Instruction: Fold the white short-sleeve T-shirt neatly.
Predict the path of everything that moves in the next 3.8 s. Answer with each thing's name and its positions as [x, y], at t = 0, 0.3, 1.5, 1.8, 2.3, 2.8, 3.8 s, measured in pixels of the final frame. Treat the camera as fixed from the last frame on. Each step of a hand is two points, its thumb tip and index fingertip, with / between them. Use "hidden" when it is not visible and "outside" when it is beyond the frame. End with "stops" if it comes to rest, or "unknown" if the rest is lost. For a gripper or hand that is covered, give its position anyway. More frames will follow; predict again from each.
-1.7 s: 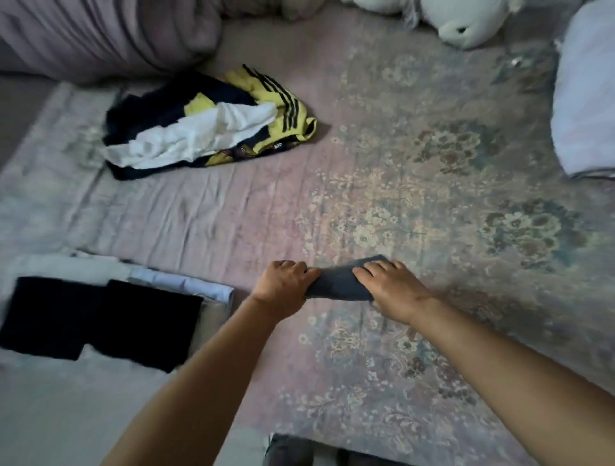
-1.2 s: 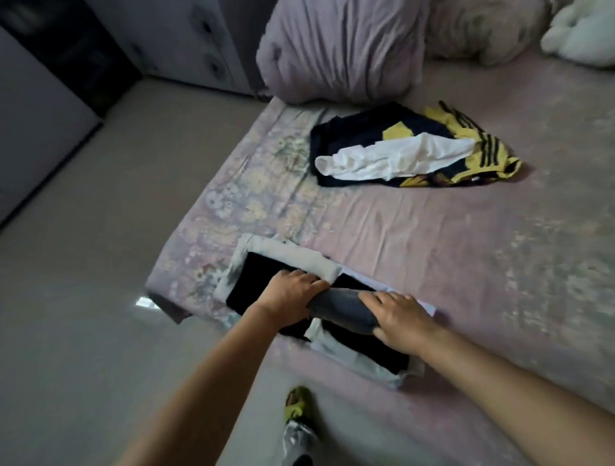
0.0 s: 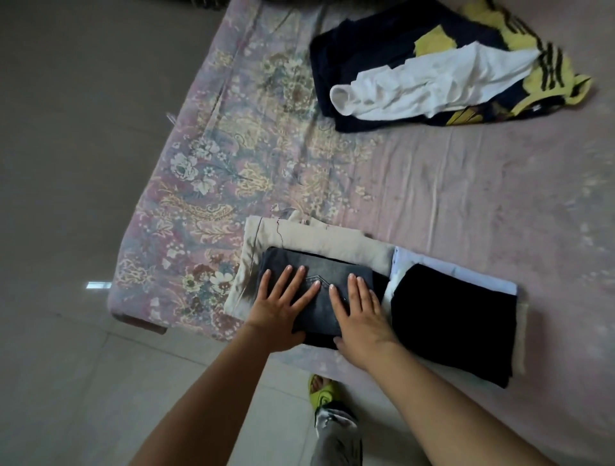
white short-sleeve T-shirt: [432, 85] [432, 85] [432, 85] [438, 84] outside hidden hidden
left hand: [309, 329]/[316, 277] [338, 329]/[340, 283] [462, 177]/[453, 153] [459, 180]/[451, 155] outside/[611, 115] unknown
right hand: [332, 329]/[335, 277] [386, 333]/[382, 288] [472, 89]/[468, 68] [518, 88]/[512, 91] outside unknown

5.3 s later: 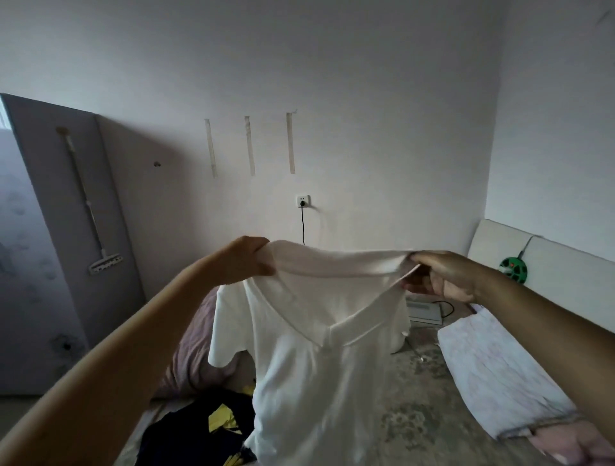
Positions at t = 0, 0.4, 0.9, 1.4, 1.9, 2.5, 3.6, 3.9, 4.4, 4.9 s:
white short-sleeve T-shirt: [317, 360] [335, 339] [329, 342] [345, 339] [359, 413] outside outside outside outside outside
left hand: [274, 267]/[267, 260] [259, 233]/[241, 246] [262, 206]/[242, 230] [264, 227]/[249, 243] [284, 332]/[271, 347] outside outside outside outside outside
right hand: [407, 262]/[400, 266] [412, 229]/[413, 239] [391, 260]/[396, 235] [410, 239]/[435, 251] [428, 327]/[438, 345] outside outside outside outside outside

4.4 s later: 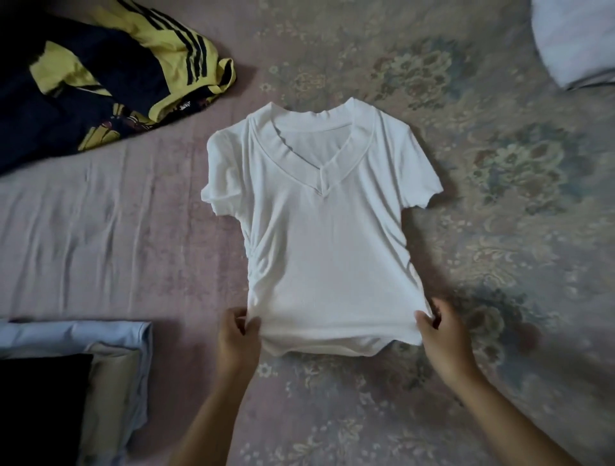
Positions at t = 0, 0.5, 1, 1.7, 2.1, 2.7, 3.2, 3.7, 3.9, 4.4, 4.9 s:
white short-sleeve T-shirt: [329, 231] [325, 246] [324, 243] [330, 236] [329, 237] [329, 242] [323, 244] [317, 245] [313, 240] [315, 243] [328, 241]
left hand: [256, 318]/[251, 313] [373, 254]/[362, 226] [376, 245]/[368, 217] [387, 243]/[379, 210] [320, 178]/[332, 186] [331, 197]/[338, 180] [327, 205]/[313, 179] [229, 183]/[220, 179] [223, 175]/[213, 170] [220, 168]/[217, 168] [276, 214]/[280, 190]
right hand: [417, 312]/[417, 313] [446, 210]/[440, 205] [428, 177]/[427, 183] [441, 181]/[455, 188] [369, 180]/[368, 181] [401, 333]/[406, 312] [378, 322]/[378, 317] [322, 219]/[332, 194] [282, 253]/[299, 220] [263, 368]/[265, 330] [299, 338]/[303, 342]

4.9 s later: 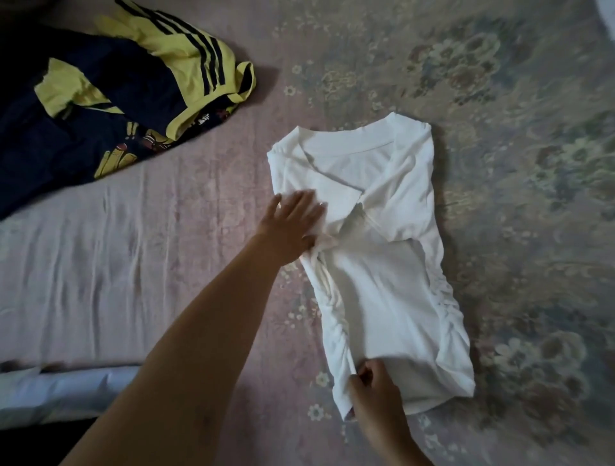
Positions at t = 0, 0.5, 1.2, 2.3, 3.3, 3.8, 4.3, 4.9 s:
white short-sleeve T-shirt: [375, 264] [369, 269] [375, 313] [361, 248] [364, 271] [366, 282] stops
left hand: [312, 235]/[314, 206] [331, 389]/[358, 343] [352, 393]/[340, 405] [330, 239]/[313, 212] [278, 264]/[297, 279] [264, 284]/[266, 292] [310, 286]/[300, 265] [311, 280]/[269, 285]
right hand: [351, 374]/[357, 381] [422, 352]/[419, 322] [443, 386]/[438, 392] [398, 230]/[402, 202] [423, 251]/[422, 248] [441, 246]/[446, 270] [434, 266]/[446, 237] [360, 329]/[360, 291]

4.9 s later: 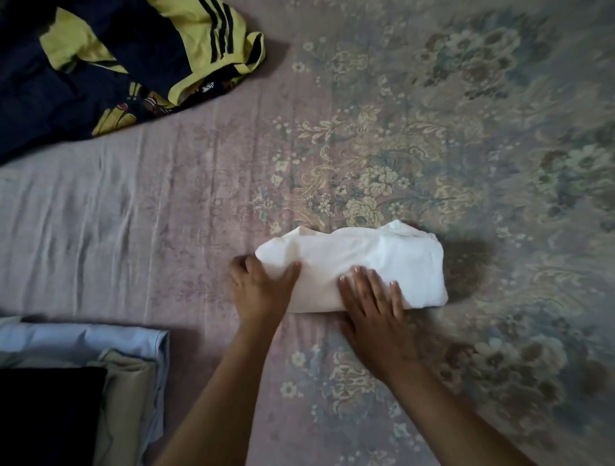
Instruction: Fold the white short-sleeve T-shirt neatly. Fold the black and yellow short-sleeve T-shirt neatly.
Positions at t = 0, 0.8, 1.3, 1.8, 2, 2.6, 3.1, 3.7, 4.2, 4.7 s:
white short-sleeve T-shirt: [352, 269] [406, 265] [397, 267] [313, 346] [161, 457] outside outside outside outside outside
left hand: [298, 258]/[256, 261] [408, 271]/[395, 238] [409, 286]/[387, 248] [328, 368]/[301, 306] outside/[175, 410] outside outside outside outside [142, 201]/[127, 175]
right hand: [342, 313]/[346, 276] [432, 252]/[446, 239] [417, 255]/[421, 267] [333, 315]/[340, 316] [206, 407]/[217, 421] outside/[3, 422] [27, 414]/[68, 397] outside/[13, 413] outside/[31, 402] [193, 168]/[195, 143]

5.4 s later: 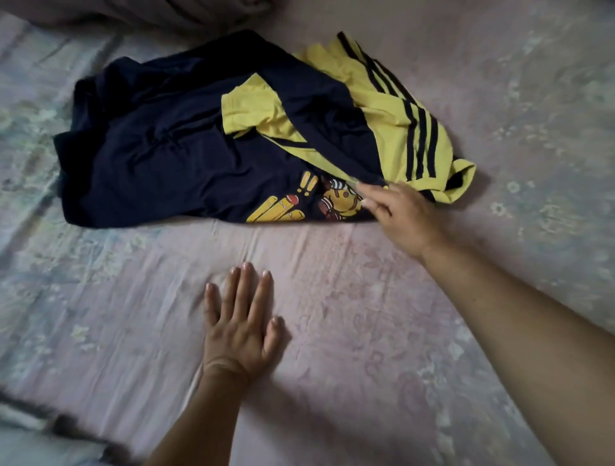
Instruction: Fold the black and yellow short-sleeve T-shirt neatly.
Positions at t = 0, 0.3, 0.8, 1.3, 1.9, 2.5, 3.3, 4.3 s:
black and yellow T-shirt: [259, 135] [253, 158] hidden hidden hidden hidden hidden hidden
left hand: [277, 320]/[264, 276] [275, 305]/[263, 267] unknown
right hand: [365, 198]/[358, 175] [485, 212]/[478, 177] unknown

